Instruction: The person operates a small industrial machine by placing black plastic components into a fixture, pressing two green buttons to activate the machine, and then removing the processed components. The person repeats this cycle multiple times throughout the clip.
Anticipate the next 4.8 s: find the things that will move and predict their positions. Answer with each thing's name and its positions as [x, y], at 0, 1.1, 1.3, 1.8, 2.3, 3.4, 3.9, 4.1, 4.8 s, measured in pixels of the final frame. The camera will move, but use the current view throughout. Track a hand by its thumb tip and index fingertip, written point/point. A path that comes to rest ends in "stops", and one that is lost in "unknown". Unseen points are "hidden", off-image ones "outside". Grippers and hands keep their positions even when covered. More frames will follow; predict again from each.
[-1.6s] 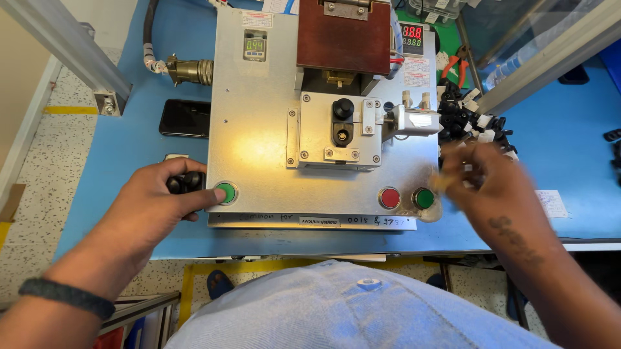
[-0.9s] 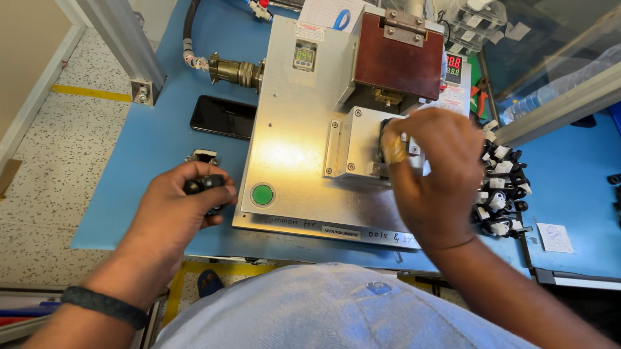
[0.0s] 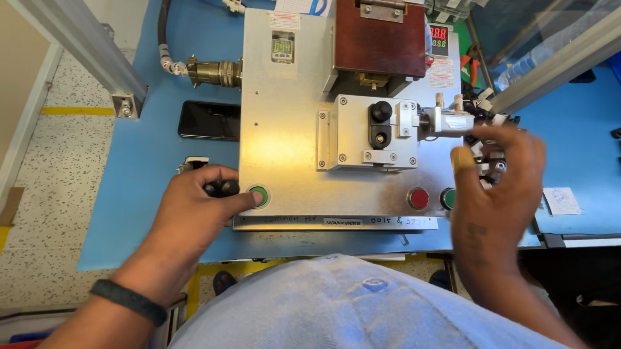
bunch of black plastic components: [221, 188] [218, 162] [307, 121] [321, 80] [209, 182] [201, 197] [161, 186] [163, 178] [217, 178]
black plastic component with white connector: [380, 124] [380, 124] [380, 124] [348, 111] hidden hidden hidden hidden hidden
black plastic component with white connector: hidden hidden [519, 188] [404, 124] [373, 127] [379, 124] [369, 124] [369, 127] [377, 125]
left hand: [260, 197]/[253, 191] [252, 157]/[244, 154] [342, 126]/[328, 119] [351, 88]/[338, 81] [252, 186]/[236, 178] [217, 181]/[216, 173] [163, 157]/[167, 165] [150, 139]/[168, 151] [264, 194]/[241, 194]
right hand: [458, 154]/[473, 141] [487, 212]/[490, 190] [510, 191]/[516, 176] [411, 129]/[398, 98] [372, 127]/[369, 93] [411, 131]/[423, 100] [376, 133]/[371, 122] [381, 122]/[379, 124] [461, 177]/[477, 155]

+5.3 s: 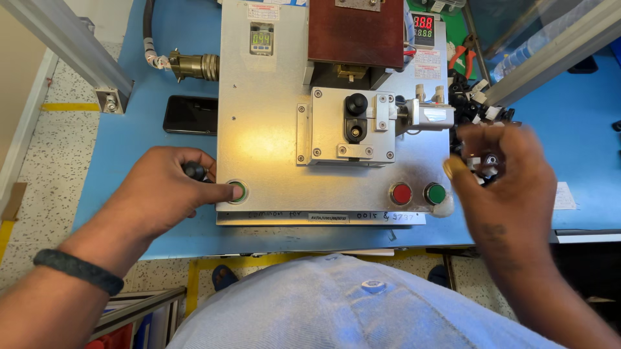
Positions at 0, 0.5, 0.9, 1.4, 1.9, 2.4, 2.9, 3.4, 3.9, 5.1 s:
bunch of black plastic components: [195, 172] [190, 176] [188, 177] [181, 176] [187, 168] [319, 89] [340, 92] [162, 183] [180, 176] [186, 177]
black plastic component with white connector: [355, 118] [351, 111] [350, 119] [350, 119] [350, 119] [346, 109] [361, 113] hidden hidden hidden
black plastic component with white connector: hidden hidden hidden hidden hidden [469, 111] [390, 100] [348, 123] [380, 127] [344, 122]
left hand: [244, 192]/[223, 188] [245, 192]/[224, 189] [241, 194]/[220, 192] [229, 200]/[206, 192] [225, 180]/[202, 174] [348, 108]/[337, 83] [371, 93]/[357, 78] [192, 168]/[187, 161] [226, 183]/[215, 172] [232, 192]/[206, 175]
right hand: [447, 164]/[463, 144] [354, 124]/[351, 112] [434, 196]/[439, 187] [429, 192]/[427, 185] [434, 156]/[428, 154] [471, 112]/[472, 101] [381, 76]/[381, 64] [333, 102]/[341, 91] [393, 115]/[396, 105] [331, 101]/[337, 95]

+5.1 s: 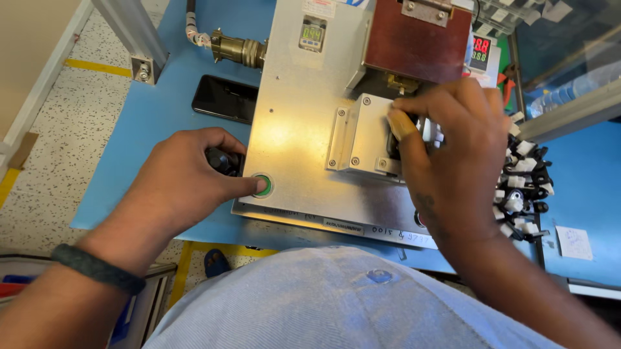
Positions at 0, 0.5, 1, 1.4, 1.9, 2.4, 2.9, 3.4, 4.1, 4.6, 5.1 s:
black plastic component with white connector: [396, 136] [392, 137] [398, 135] [398, 135] [394, 137] [391, 138] [388, 138] [408, 131] [408, 131] [409, 134] [410, 85]
black plastic component with white connector: hidden hidden hidden hidden hidden hidden hidden hidden hidden [520, 132] [422, 119]
left hand: [268, 186]/[242, 163] [269, 190]/[241, 166] [265, 188]/[240, 164] [254, 182]/[234, 169] unknown
right hand: [395, 114]/[404, 109] [399, 131]/[403, 113] [461, 227]/[461, 220] [466, 221]/[469, 206] [384, 161]/[395, 141] [394, 136]/[395, 139] [400, 126]/[400, 116] [462, 224]/[462, 217] [451, 209]/[447, 206] [541, 145]/[555, 129] [453, 126]/[449, 96]

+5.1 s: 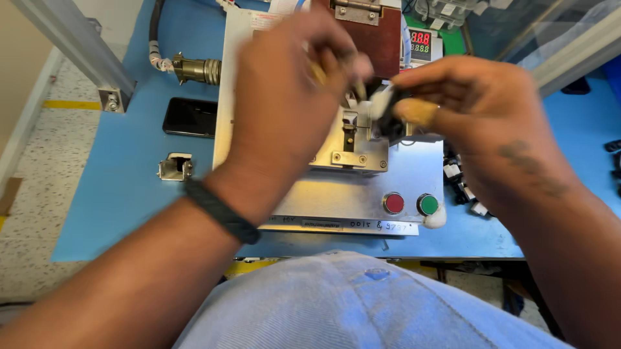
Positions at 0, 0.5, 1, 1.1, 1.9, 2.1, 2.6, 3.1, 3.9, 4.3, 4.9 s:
black plastic component with white connector: [353, 80] [255, 144] [189, 187] [191, 185] [191, 188] [192, 192] [192, 195] [194, 192] [190, 188] [160, 168] [314, 116]
black plastic component with white connector: [387, 111] [354, 128] [343, 128] [343, 128] [343, 126] [342, 130] stops
left hand: [369, 71]/[346, 61] [182, 174]/[191, 169] [232, 194]/[232, 191] [228, 192]/[226, 188] [237, 207]/[225, 181] [237, 207]/[226, 178] [237, 207]/[228, 181] [234, 209]/[227, 175] [229, 196]/[227, 184] [210, 174]/[188, 156] [358, 125]/[347, 107]
right hand: [402, 113]/[395, 86] [332, 125]/[328, 99] [424, 207]/[424, 199] [424, 208]/[424, 197] [361, 140]/[369, 109] [338, 143]/[334, 119] [347, 128]/[340, 118] [345, 141]/[329, 123] [421, 207]/[417, 202] [448, 146]/[446, 143] [483, 123]/[477, 109]

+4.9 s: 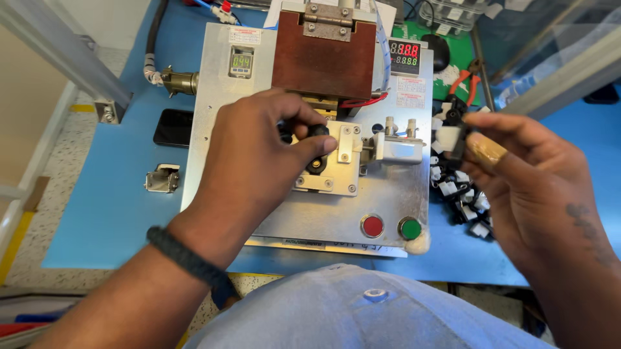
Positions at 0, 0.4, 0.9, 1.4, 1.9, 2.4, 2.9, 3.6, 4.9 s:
black plastic component with white connector: [285, 130] [117, 107] hidden hidden hidden hidden hidden hidden hidden
black plastic component with white connector: [317, 149] [158, 123] [158, 201] [170, 195] [158, 212] [138, 211] [147, 205] [171, 196] [298, 125]
black plastic component with white connector: [453, 142] [336, 147] [326, 146] [326, 146] [326, 146] [324, 144] [328, 146] [347, 142] [316, 136]
left hand: [335, 141]/[322, 121] [169, 88]/[154, 82] [198, 206]/[200, 196] [208, 204]/[206, 199] [176, 187]/[188, 184] [161, 198]/[169, 195] [185, 205]/[189, 204] [208, 210]/[208, 201] [336, 139]/[322, 112]
right hand: [482, 142]/[476, 124] [327, 144]/[323, 123] [328, 156]/[332, 114] [417, 231]/[419, 221] [336, 148]/[347, 119] [298, 140]/[300, 140] [300, 135]/[316, 150] [417, 240]/[421, 230] [494, 145]/[494, 130]

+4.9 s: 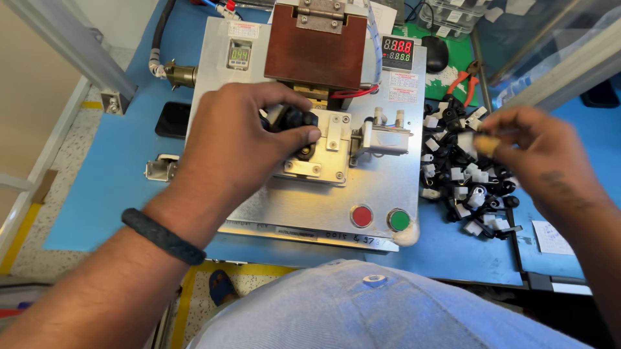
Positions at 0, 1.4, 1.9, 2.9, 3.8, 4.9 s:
black plastic component with white connector: [307, 136] [176, 182] [171, 198] [181, 186] [174, 182] [123, 178]
black plastic component with white connector: [475, 143] [319, 142] [316, 145] [291, 140] stops
left hand: [319, 132]/[305, 108] [203, 201]/[194, 193] [183, 192]/[185, 194] [183, 194]/[176, 195] [197, 206]/[185, 198] [172, 187]/[163, 185]
right hand: [477, 144]/[478, 130] [407, 228]/[410, 227] [311, 156]/[313, 137] [275, 144]/[275, 117] [333, 149]/[346, 125] [417, 204]/[430, 177]

